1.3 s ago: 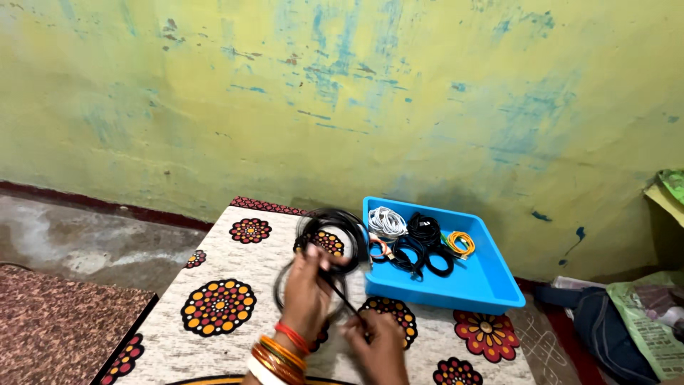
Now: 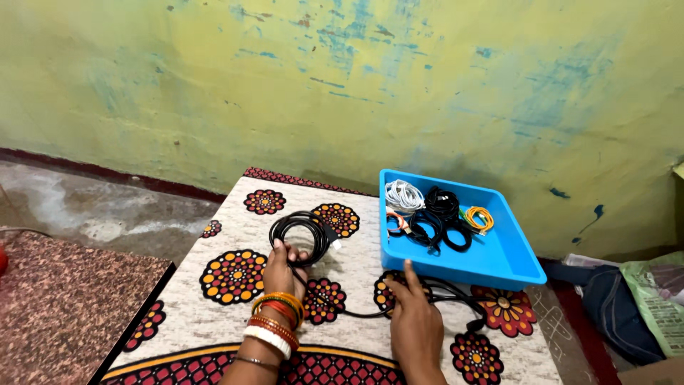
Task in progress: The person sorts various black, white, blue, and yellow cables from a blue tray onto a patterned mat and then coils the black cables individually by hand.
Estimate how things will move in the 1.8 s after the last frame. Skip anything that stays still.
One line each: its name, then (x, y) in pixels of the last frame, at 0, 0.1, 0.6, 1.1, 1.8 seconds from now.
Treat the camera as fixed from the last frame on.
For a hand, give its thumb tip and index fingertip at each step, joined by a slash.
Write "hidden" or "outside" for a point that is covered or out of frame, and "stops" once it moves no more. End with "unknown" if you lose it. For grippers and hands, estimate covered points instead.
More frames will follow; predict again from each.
long black cable: (301, 238) (300, 236) (301, 235) (325, 235) (354, 258)
left hand: (272, 239)/(287, 246) (273, 240)/(287, 247) (274, 239)/(288, 245) (296, 239)/(312, 247) (330, 219)/(337, 246)
right hand: (401, 299)/(392, 280) (397, 297)/(389, 279) (386, 321)/(397, 284) (336, 326)/(322, 320) (447, 295)/(431, 278)

